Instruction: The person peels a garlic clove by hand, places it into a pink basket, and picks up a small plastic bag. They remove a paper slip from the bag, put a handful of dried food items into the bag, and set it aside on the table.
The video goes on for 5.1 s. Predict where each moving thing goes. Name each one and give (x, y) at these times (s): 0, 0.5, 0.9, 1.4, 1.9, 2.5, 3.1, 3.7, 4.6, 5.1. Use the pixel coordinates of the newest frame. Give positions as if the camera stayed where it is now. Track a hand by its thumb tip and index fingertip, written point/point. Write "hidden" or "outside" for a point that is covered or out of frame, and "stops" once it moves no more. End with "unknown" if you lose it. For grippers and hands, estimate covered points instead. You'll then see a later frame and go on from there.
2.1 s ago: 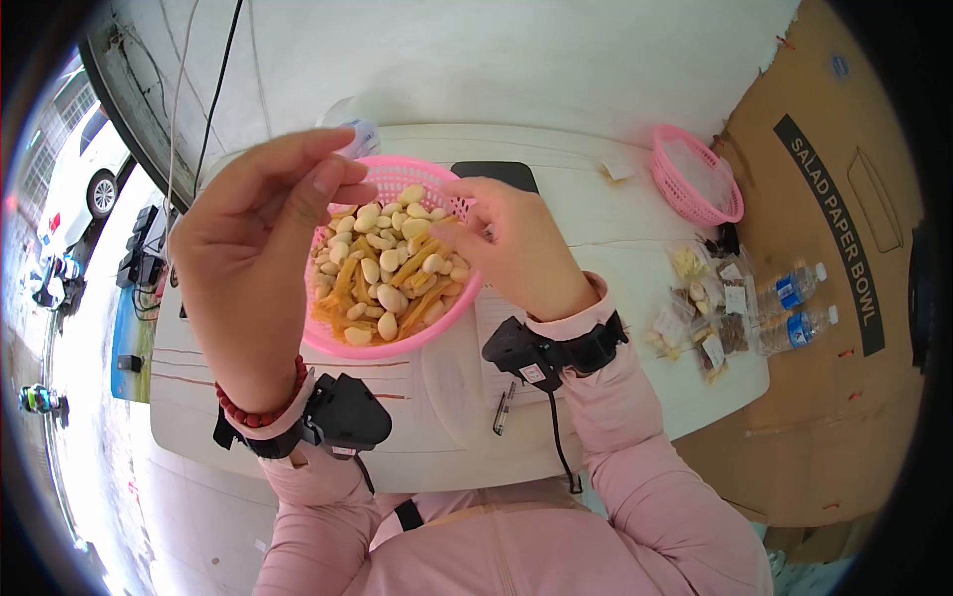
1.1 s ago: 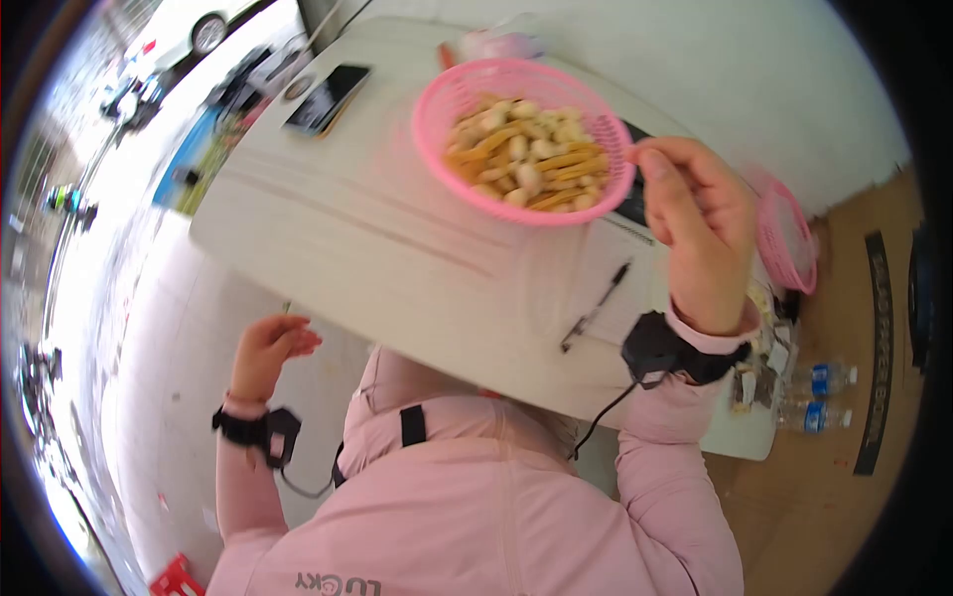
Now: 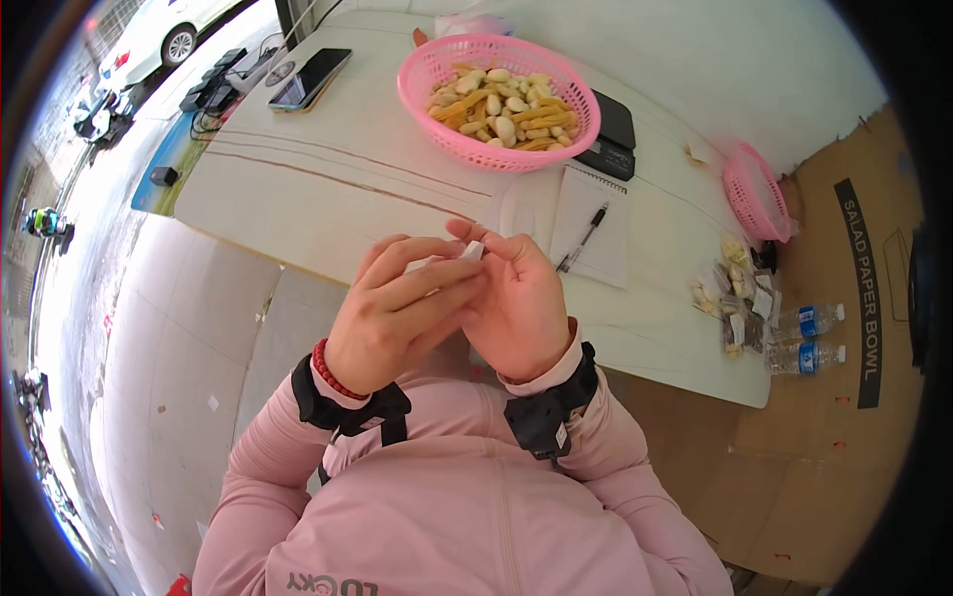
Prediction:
small white scrap: (471, 252) (461, 248) (472, 274) (476, 273) (420, 264) (293, 319) hidden hidden hidden hidden
left hand: (459, 315)/(470, 287) (449, 284)/(461, 256) (458, 275)/(464, 258) (463, 284)/(475, 259) (413, 254)/(415, 251) (286, 312)/(289, 311) (350, 287)/(355, 292) (322, 289)/(329, 287) (590, 154)/(583, 156) (731, 124)/(720, 130)
right hand: (490, 238)/(455, 229) (482, 255)/(446, 240) (502, 254)/(460, 247) (509, 230)/(457, 244) (513, 228)/(443, 258) (539, 217)/(480, 228) (617, 241)/(576, 238) (602, 252)/(580, 239) (777, 264)/(772, 254) (750, 265)/(756, 266)

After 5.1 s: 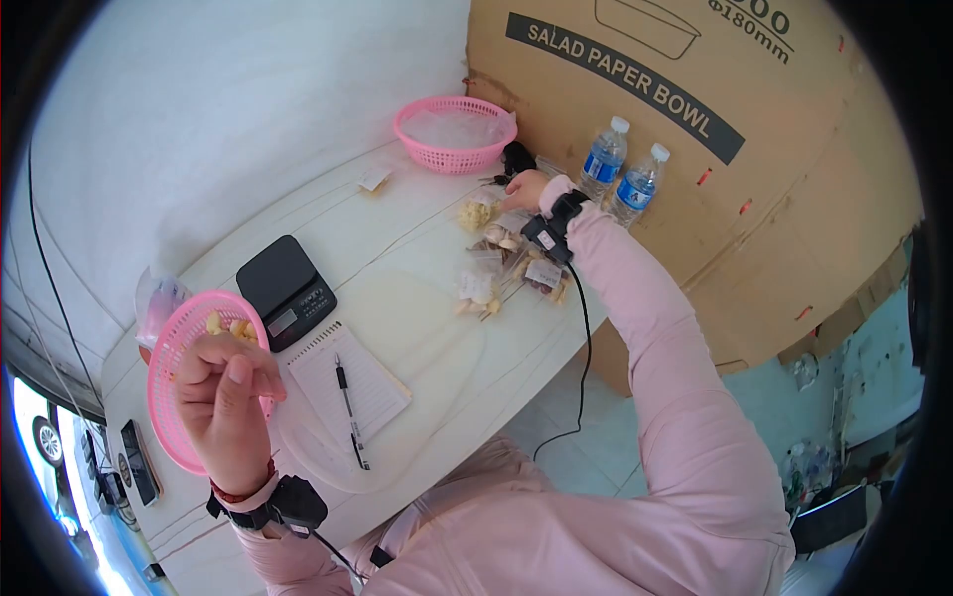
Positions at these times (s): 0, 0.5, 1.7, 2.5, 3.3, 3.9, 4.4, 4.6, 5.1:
clear zip bag of yellow strips and pale nuts: (506, 234) (506, 241) (160, 346) (166, 358) (173, 332) (162, 327) (161, 338) (158, 338) (143, 336)
lined handwritten paper slip: hidden hidden (172, 341) hidden (173, 336) (174, 324) (186, 316) (195, 310) (222, 242)
left hand: (236, 359)/(245, 362) (132, 365)/(150, 369) (155, 350)/(141, 320) (169, 342)/(187, 373) (195, 342)/(149, 310) (201, 354)/(157, 308) (199, 356)/(157, 316) (195, 357)/(153, 316) (168, 361)/(126, 324)
right hand: (498, 209)/(508, 193) (500, 248)/(524, 215) (197, 299)/(198, 300) (185, 371)/(205, 357) (190, 286)/(205, 286) (195, 286)/(186, 280) (190, 300)/(199, 296) (190, 289)/(201, 294) (231, 203)/(226, 213)

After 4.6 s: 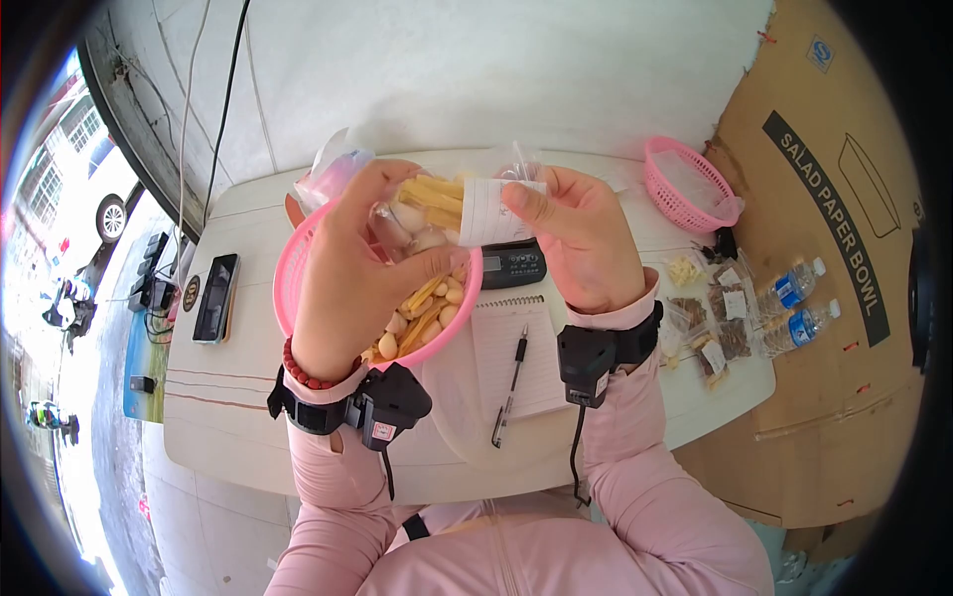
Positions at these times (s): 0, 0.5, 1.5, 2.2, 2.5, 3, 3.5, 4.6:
clear zip bag of yellow strips and pale nuts: (436, 209) (405, 191) (338, 223) (329, 213) (325, 211) (358, 199) (353, 203) (392, 184)
lined handwritten paper slip: (500, 212) (558, 166) (539, 219) (549, 224) (546, 223) (521, 196) (514, 207) (536, 189)
left hand: (453, 256)/(416, 179) (410, 238)/(365, 163) (339, 190)/(316, 161) (317, 172)/(306, 157) (303, 167)/(296, 154) (294, 162)/(288, 153) (341, 202)/(318, 162) (333, 167)/(324, 149)
right hand: (514, 187)/(518, 200) (598, 141)/(582, 145) (558, 166)/(564, 181) (568, 164)/(569, 181) (569, 164)/(567, 180) (560, 149)/(546, 160) (543, 160)/(531, 169) (562, 155)/(550, 158)

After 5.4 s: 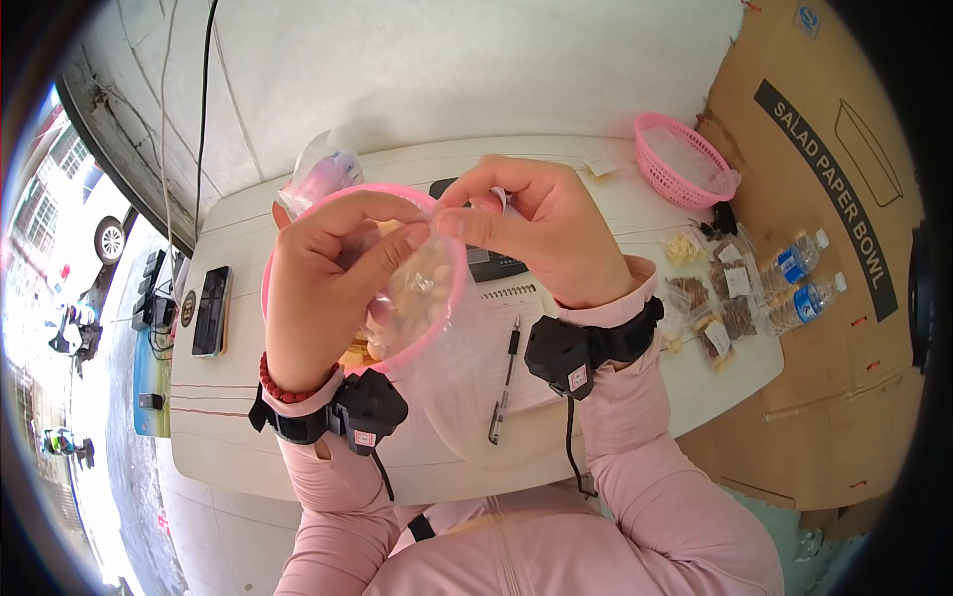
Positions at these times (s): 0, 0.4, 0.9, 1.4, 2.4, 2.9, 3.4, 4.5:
clear zip bag of yellow strips and pale nuts: (417, 291) (421, 259) (685, 154) stops
labelled clear bag of brown herbs: (736, 280) (736, 280) hidden hidden (735, 281) (737, 269) (728, 254) (721, 251)
left hand: (405, 220)/(401, 221) (375, 200)/(388, 209) (355, 178)/(354, 177) (351, 186)/(355, 191) (317, 196)/(325, 200) (326, 197)/(332, 201) (345, 202)/(348, 206) (363, 208)/(361, 213)
right hand: (446, 218)/(450, 216) (466, 235)/(468, 237) (700, 157)/(697, 166) (703, 200)/(712, 206) (746, 282)/(759, 280) (751, 266)/(758, 266) (757, 238)/(757, 244) (713, 339)/(727, 334)

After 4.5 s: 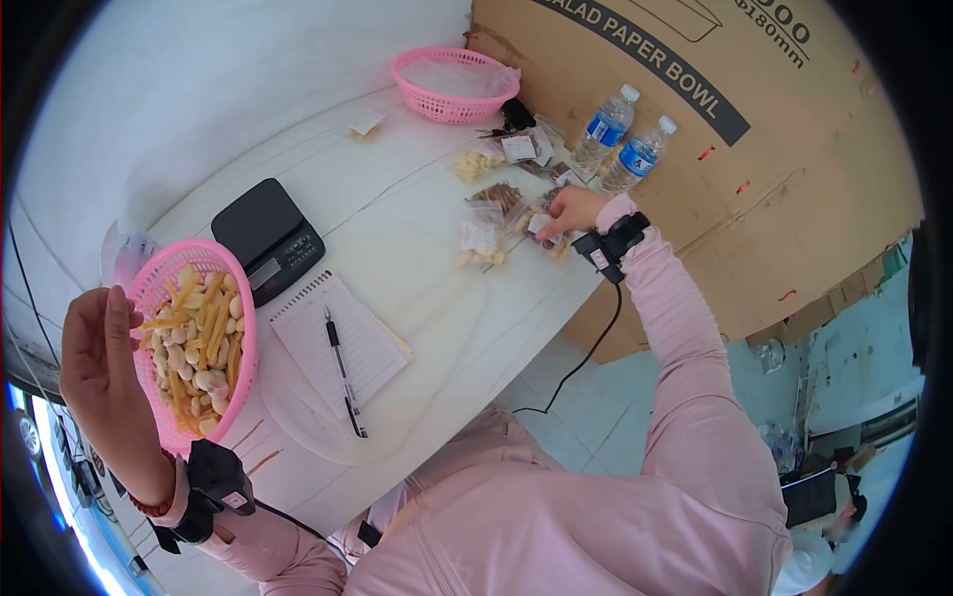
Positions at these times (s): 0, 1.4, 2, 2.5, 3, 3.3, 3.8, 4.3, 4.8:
clear zip bag of red dates and peanuts: (545, 229) (140, 303) (167, 286) (148, 293) (179, 262) (185, 276) (192, 284) stops
folded handwritten paper slip: (542, 225) hidden hidden hidden (194, 290) (181, 308) (186, 318) stops
left hand: (114, 300)/(120, 303) (123, 316)/(127, 319) (146, 284)/(154, 290) (118, 311)/(111, 320) (215, 308)/(160, 234) (182, 336)/(167, 259) (210, 334)/(186, 285) (203, 338)/(182, 305) (203, 335)/(180, 304)
right hand: (542, 233)/(557, 221) (140, 328)/(155, 269) (144, 258)/(171, 287) (159, 264)/(189, 280) (166, 187)/(188, 235) (176, 175)/(192, 173) (198, 304)/(197, 280) (193, 301)/(197, 288) (198, 309)/(192, 292)

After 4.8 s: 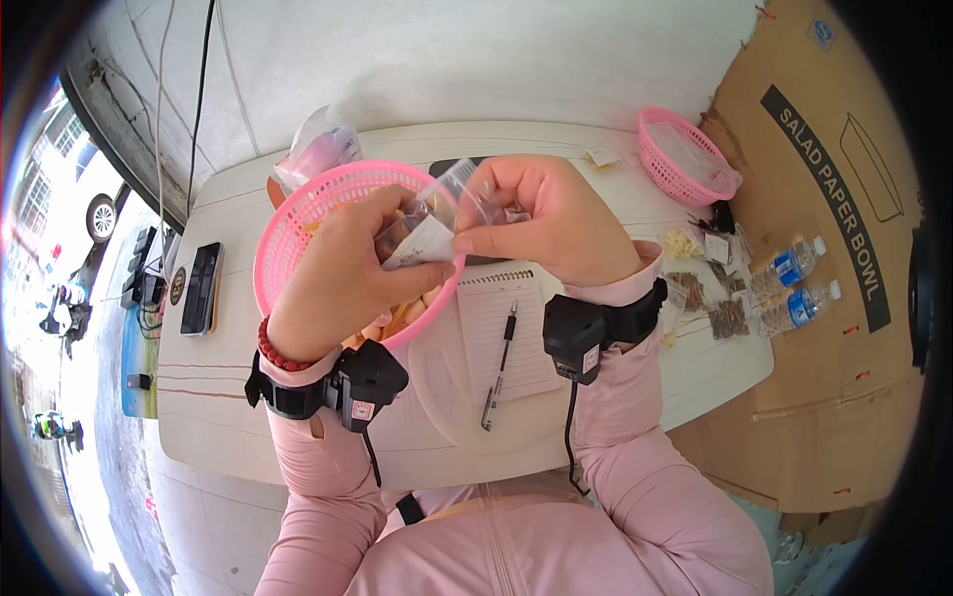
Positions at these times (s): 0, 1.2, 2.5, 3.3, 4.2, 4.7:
clear zip bag of red dates and peanuts: (435, 218) (323, 195) (317, 176) (430, 145) (696, 158) (689, 155)
folded handwritten paper slip: (423, 243) (503, 143) (545, 141) hidden hidden hidden
left hand: (439, 272)/(420, 227) (344, 222)/(308, 183) (304, 160)/(270, 135) (296, 137)/(300, 133) (315, 148)/(321, 155) (338, 152)/(341, 165)
right hand: (465, 250)/(462, 230) (529, 116)/(526, 141) (517, 137)/(524, 154) (494, 178)/(500, 191) (719, 189)/(729, 187) (714, 169)/(721, 182)

